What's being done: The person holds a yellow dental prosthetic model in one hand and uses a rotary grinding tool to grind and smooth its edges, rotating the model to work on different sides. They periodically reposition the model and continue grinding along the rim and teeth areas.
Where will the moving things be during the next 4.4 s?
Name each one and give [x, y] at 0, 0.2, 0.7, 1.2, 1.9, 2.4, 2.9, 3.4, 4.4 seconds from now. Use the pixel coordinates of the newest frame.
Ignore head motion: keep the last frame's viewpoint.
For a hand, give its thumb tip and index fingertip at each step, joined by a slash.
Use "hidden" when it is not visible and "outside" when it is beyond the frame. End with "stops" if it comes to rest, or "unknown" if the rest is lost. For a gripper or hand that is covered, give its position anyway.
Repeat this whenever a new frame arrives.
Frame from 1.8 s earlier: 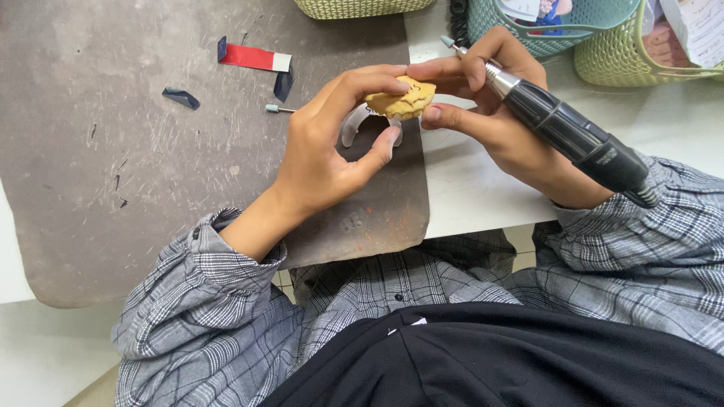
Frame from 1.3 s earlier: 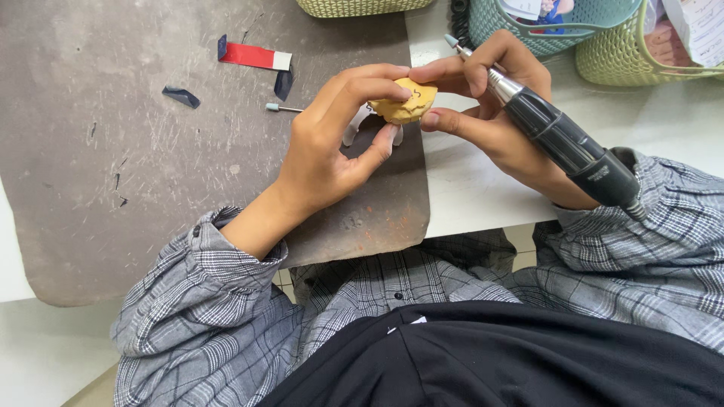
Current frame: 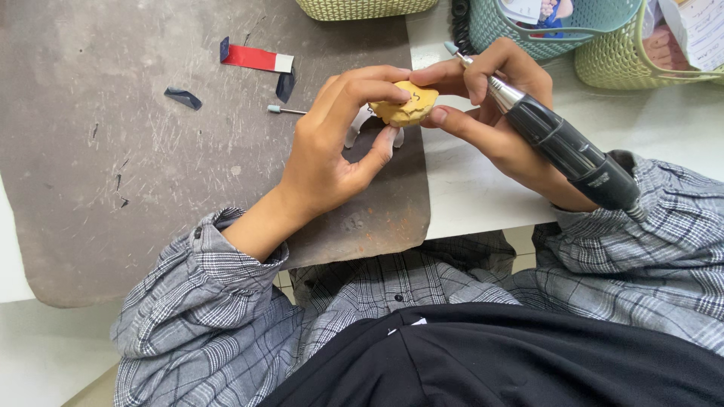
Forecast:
yellow dental model: [407, 105] [407, 106] [406, 105] [405, 102] [397, 125] [396, 124] [401, 133] [406, 154] [410, 147]
black rotary grinding handpiece: [552, 136] [557, 132] [558, 129] [556, 130] [536, 149] [537, 149] [539, 158] [546, 176] [563, 145]
left hand: [393, 129]/[397, 95] [391, 132]/[397, 101] [388, 130]/[396, 100] [393, 122]/[393, 90] [387, 122]/[387, 108] [382, 124]/[382, 106] [395, 136]/[393, 122] [401, 158]/[401, 137] [424, 189]/[417, 120]
right hand: [439, 113]/[477, 94] [439, 108]/[474, 90] [440, 106]/[471, 88] [442, 101]/[471, 89] [424, 138]/[449, 115] [422, 137]/[451, 115] [428, 147]/[460, 120] [439, 163]/[471, 132] [460, 149]/[480, 124]

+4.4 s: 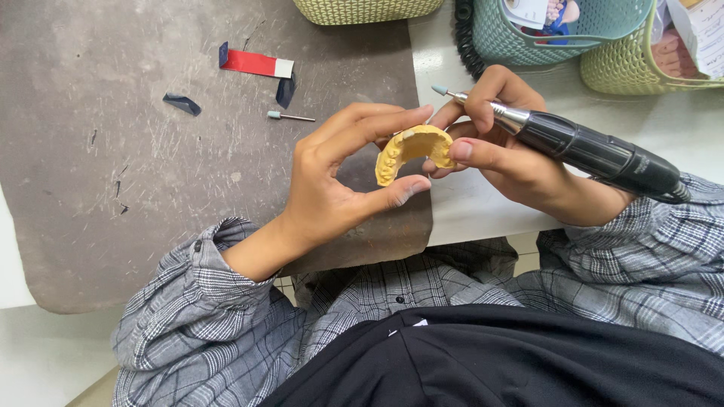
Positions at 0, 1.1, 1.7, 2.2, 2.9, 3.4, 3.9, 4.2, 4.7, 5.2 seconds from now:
yellow dental model: [412, 145] [398, 139] [393, 132] [394, 136] stops
black rotary grinding handpiece: [566, 142] [530, 152] [544, 145] [551, 144] [555, 140] [557, 139] stops
left hand: [425, 186]/[418, 118] [429, 203]/[417, 91] [416, 156]/[420, 107] [404, 143]/[421, 121] [404, 146]/[423, 123] [411, 147]/[425, 124] stops
right hand: [462, 146]/[482, 121] [425, 121]/[460, 112] [437, 124]/[467, 106] [436, 130]/[461, 109] [439, 133]/[466, 109] stops

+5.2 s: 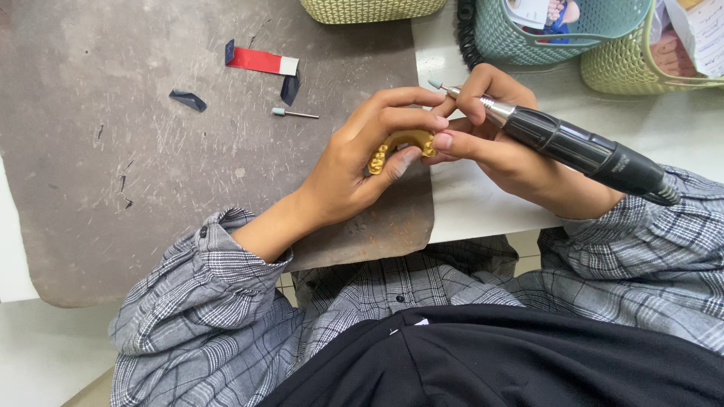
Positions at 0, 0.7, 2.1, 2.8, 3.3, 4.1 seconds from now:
yellow dental model: [400, 140] [402, 141] [402, 132] [411, 147] [410, 164] [412, 183]
black rotary grinding handpiece: [560, 140] [560, 138] [560, 141] [573, 189] [585, 186] [586, 199]
left hand: [413, 150]/[428, 128] [415, 151]/[430, 123] [399, 146]/[395, 110] [417, 157]/[416, 129] [414, 166]/[417, 141] [417, 189]/[416, 164]
right hand: [445, 137]/[467, 116] [444, 136]/[467, 115] [446, 135]/[475, 113] [470, 152]/[464, 142] [457, 174]/[479, 155] [460, 203]/[480, 179]

